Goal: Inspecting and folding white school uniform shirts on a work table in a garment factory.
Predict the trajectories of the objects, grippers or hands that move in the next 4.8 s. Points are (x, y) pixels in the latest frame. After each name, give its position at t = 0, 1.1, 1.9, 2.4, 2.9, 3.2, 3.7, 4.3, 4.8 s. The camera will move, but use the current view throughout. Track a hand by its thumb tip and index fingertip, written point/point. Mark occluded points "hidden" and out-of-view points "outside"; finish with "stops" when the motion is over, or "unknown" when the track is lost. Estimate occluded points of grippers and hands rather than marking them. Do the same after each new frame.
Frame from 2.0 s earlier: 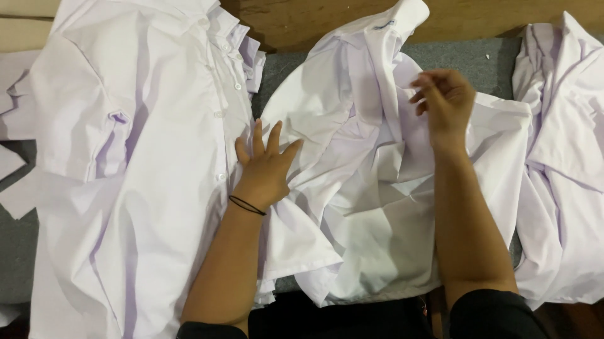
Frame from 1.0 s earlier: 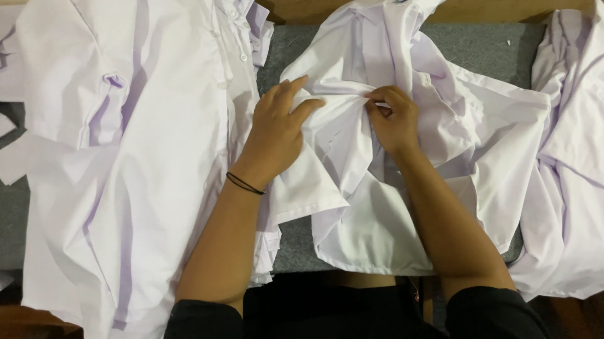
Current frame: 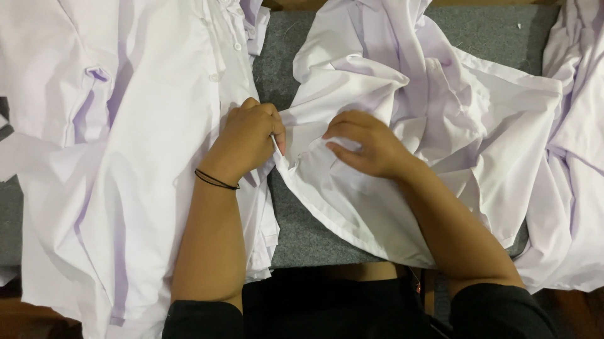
left hand: (266, 138)/(277, 152) (261, 141)/(275, 157) (311, 157)/(308, 141) (307, 158)/(306, 148) (306, 156)/(305, 147) (307, 152)/(308, 146) (311, 149)/(311, 149) (308, 155)/(313, 147) (307, 162)/(312, 140)
right hand: (329, 139)/(326, 134) (319, 137)/(316, 136) (323, 130)/(320, 130) (323, 129)/(321, 131) (316, 146)/(318, 141) (318, 150)/(323, 149) (327, 151)/(338, 156) (345, 126)/(352, 135) (336, 133)/(336, 130)

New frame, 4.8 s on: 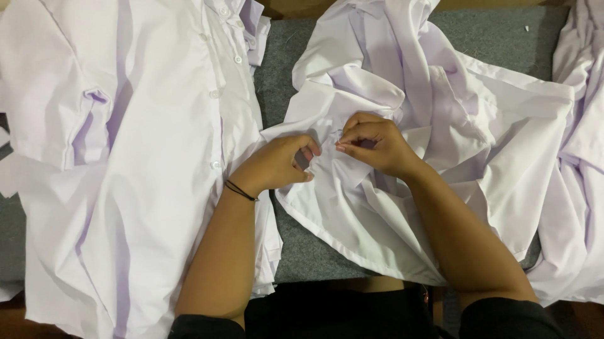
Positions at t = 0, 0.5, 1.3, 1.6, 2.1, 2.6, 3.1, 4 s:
white school shirt with crest badge: (418, 137) (413, 139) (404, 144) (406, 144) (411, 140) stops
left hand: (309, 178)/(314, 154) (291, 126)/(294, 117) (297, 134)/(300, 129) (298, 139)/(300, 133) (310, 157)/(304, 150) (312, 167)/(312, 167) (310, 167)/(310, 167) (311, 158)/(313, 159)
right hand: (338, 149)/(338, 146) (322, 135)/(321, 135) (328, 153)/(325, 145) (323, 155)/(323, 151) (329, 144)/(330, 143) (333, 138)/(335, 138) (329, 150)/(331, 147) (330, 146)/(330, 141)

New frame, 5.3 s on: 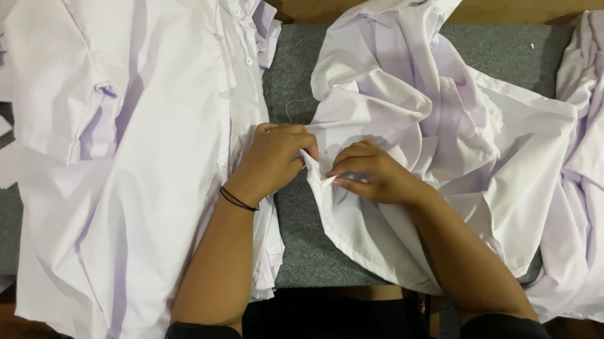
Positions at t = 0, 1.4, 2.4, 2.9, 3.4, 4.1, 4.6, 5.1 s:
white school shirt with crest badge: (429, 149) (428, 152) (425, 161) (424, 159) (427, 162) (426, 161) (423, 165) (435, 172)
left hand: (302, 162)/(311, 162) (285, 163)/(300, 172) (260, 90)/(266, 87) (305, 129)/(303, 110) (311, 137)/(306, 111) (330, 145)/(335, 102) (283, 121)/(292, 86) (409, 294)/(425, 285)
right hand: (334, 182)/(330, 175) (325, 177)/(324, 169) (306, 218)/(304, 208) (317, 222)/(324, 218) (336, 180)/(335, 181) (366, 156)/(366, 140) (365, 154)/(361, 142) (348, 143)/(361, 117)

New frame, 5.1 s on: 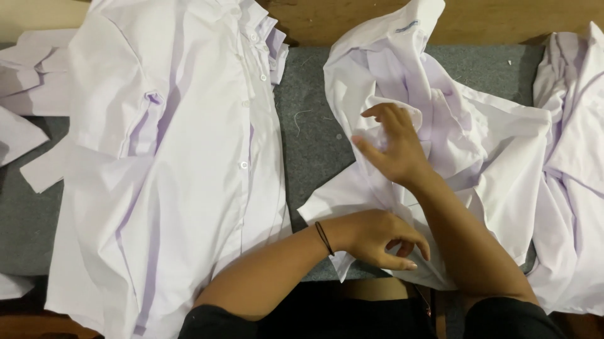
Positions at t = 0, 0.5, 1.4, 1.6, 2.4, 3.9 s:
white school shirt with crest badge: (429, 160) (435, 170) (415, 195) (419, 200) (402, 184) (417, 221)
left hand: (413, 268)/(427, 260) (412, 276)/(430, 263) (295, 124)/(303, 102) (291, 136)/(297, 98) (328, 82)/(308, 41) (329, 291)/(339, 268)
right hand: (353, 140)/(364, 117) (389, 125)/(389, 120) (372, 222)/(380, 227) (407, 198)/(399, 202) (499, 115)/(503, 101) (508, 259)/(488, 248)

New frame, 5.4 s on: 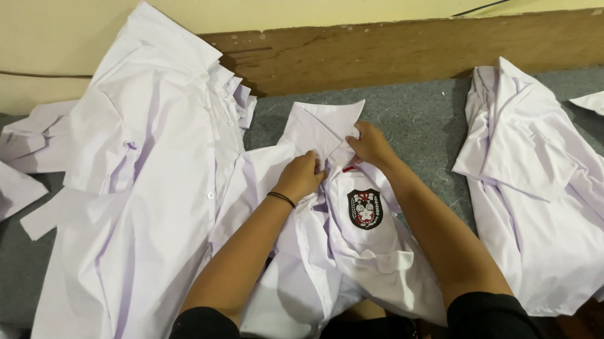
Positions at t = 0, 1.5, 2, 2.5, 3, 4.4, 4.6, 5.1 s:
white school shirt with crest badge: (330, 221) (333, 208) (327, 202) (334, 196) (336, 198) (347, 202) stops
left hand: (328, 172)/(315, 167) (284, 99)/(275, 87) (275, 107)/(269, 97) (349, 144)/(328, 107) (412, 277)/(419, 280) (340, 310)/(354, 313) (321, 309)/(334, 314) (410, 289)/(417, 293)
right hand: (346, 137)/(349, 133) (379, 178)/(376, 161) (445, 117)/(448, 119) (446, 119)/(465, 120) (439, 134)/(454, 108) (423, 156)/(425, 149) (426, 153)/(428, 146) (422, 157)/(424, 149)

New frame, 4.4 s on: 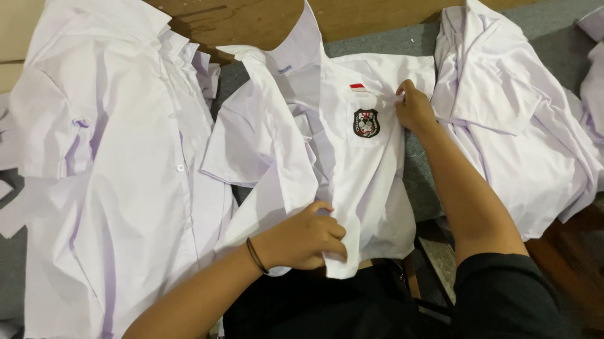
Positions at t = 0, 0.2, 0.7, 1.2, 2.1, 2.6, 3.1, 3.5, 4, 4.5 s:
left hand: (327, 256)/(339, 256) (309, 258)/(321, 261) (393, 229)/(399, 232) (430, 234)/(425, 242) (264, 62)/(237, 66) (266, 85)/(274, 64) (299, 103)/(304, 83) (302, 92)/(296, 84) (307, 97)/(297, 98) (308, 98)/(307, 102)
right hand: (398, 103)/(400, 94) (401, 99)/(401, 91) (397, 104)/(398, 95) (401, 101)/(398, 93) (313, 53)/(328, 36) (327, 55)/(325, 55) (311, 87)/(318, 82) (315, 94)/(313, 89) (324, 88)/(317, 84) (322, 83)/(319, 85)

